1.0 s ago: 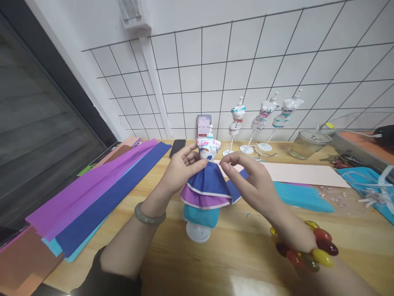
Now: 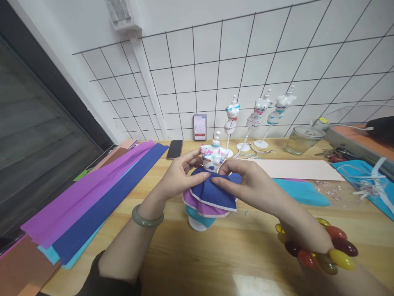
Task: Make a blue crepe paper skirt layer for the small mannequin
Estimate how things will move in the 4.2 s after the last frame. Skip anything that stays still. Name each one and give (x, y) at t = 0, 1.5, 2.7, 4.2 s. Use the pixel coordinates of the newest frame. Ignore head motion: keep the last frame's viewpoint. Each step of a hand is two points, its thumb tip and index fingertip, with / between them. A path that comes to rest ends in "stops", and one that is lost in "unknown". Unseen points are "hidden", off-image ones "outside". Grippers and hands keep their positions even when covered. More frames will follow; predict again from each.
small mannequin with purple and teal skirts: (209, 183) (207, 181) (200, 183) (206, 191)
dark blue crepe paper skirt strip: (215, 192) (216, 186) (208, 175) (216, 197)
left hand: (212, 176)/(213, 149) (210, 174)/(208, 147) (204, 159)/(198, 143) (210, 177)/(210, 151)
right hand: (216, 179)/(222, 184) (214, 173)/(218, 178) (212, 186)/(211, 169) (214, 185)/(224, 186)

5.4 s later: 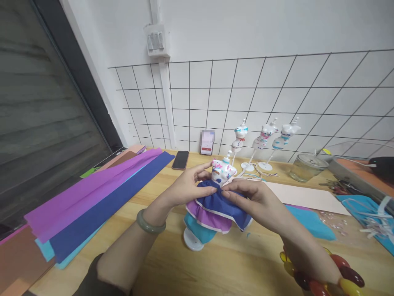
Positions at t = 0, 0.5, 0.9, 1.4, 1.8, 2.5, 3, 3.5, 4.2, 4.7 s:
left hand: (218, 191)/(216, 161) (219, 189)/(214, 159) (221, 189)/(218, 161) (223, 189)/(219, 163) (221, 190)/(221, 166) (223, 197)/(224, 167) (221, 196)/(225, 169) (218, 199)/(224, 168) (219, 197)/(224, 167) (218, 201)/(225, 167)
right hand: (223, 193)/(217, 196) (222, 189)/(225, 191) (223, 186)/(225, 189) (223, 186)/(228, 190) (224, 195)/(224, 193) (224, 194)/(229, 201) (225, 200)/(224, 203) (222, 198)/(221, 201) (222, 202)/(222, 206) (221, 205)/(222, 208)

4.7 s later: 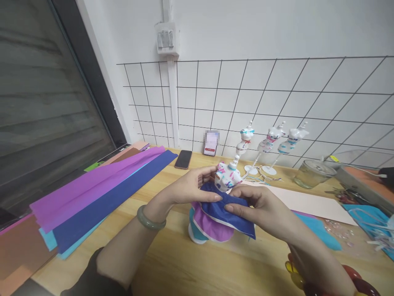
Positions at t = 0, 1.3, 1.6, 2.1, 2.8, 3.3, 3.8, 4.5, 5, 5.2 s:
right hand: (226, 206)/(227, 209) (223, 200)/(230, 201) (223, 197)/(229, 199) (224, 196)/(226, 198) (223, 196)/(225, 197) (226, 199)/(230, 201) (226, 199)/(228, 204) (225, 200)/(224, 203) stops

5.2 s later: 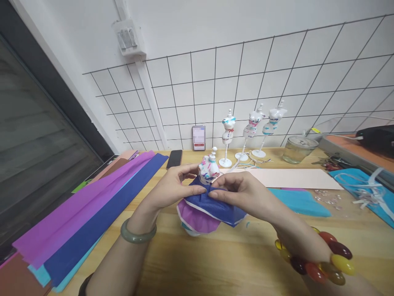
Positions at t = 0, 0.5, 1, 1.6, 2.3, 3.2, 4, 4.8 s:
left hand: (208, 191)/(212, 166) (206, 192)/(212, 167) (208, 193)/(213, 168) (211, 189)/(218, 170) (214, 188)/(219, 170) (204, 190)/(212, 161) (203, 186)/(206, 163) (205, 188)/(209, 163)

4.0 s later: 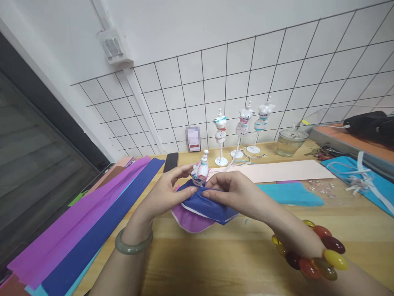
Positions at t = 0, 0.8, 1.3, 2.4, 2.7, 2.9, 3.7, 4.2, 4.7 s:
right hand: (203, 194)/(207, 197) (203, 192)/(203, 195) (202, 190)/(206, 194) (204, 191)/(207, 196) (203, 192)/(204, 197) (204, 192)/(201, 197) (202, 191)/(209, 193) (200, 192)/(196, 195) (200, 190)/(201, 192)

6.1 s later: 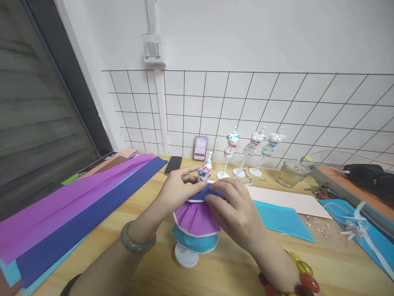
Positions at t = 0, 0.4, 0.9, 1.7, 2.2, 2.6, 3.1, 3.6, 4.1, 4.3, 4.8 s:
small mannequin with purple and teal skirts: (196, 209) (196, 206) (197, 205) (212, 206) stops
dark blue crepe paper skirt strip: (204, 193) (204, 190) (203, 194) (215, 208) (214, 209) (217, 214) (215, 211) stops
left hand: (208, 183)/(203, 167) (204, 177)/(199, 164) (207, 179)/(201, 166) (213, 191)/(218, 173) (211, 193)/(215, 169) (211, 196)/(214, 165) (212, 193)/(215, 166) (212, 195)/(216, 167) (210, 194)/(215, 166) (211, 195)/(215, 166) (212, 193)/(217, 168)
right hand: (213, 199)/(205, 200) (215, 208)/(204, 208) (206, 213)/(195, 211) (220, 188)/(224, 197) (216, 201)/(228, 203) (216, 196)/(219, 204) (217, 195)/(218, 204) (219, 196)/(219, 206) (217, 199)/(209, 200) (216, 198)/(210, 201) (217, 194)/(217, 200)

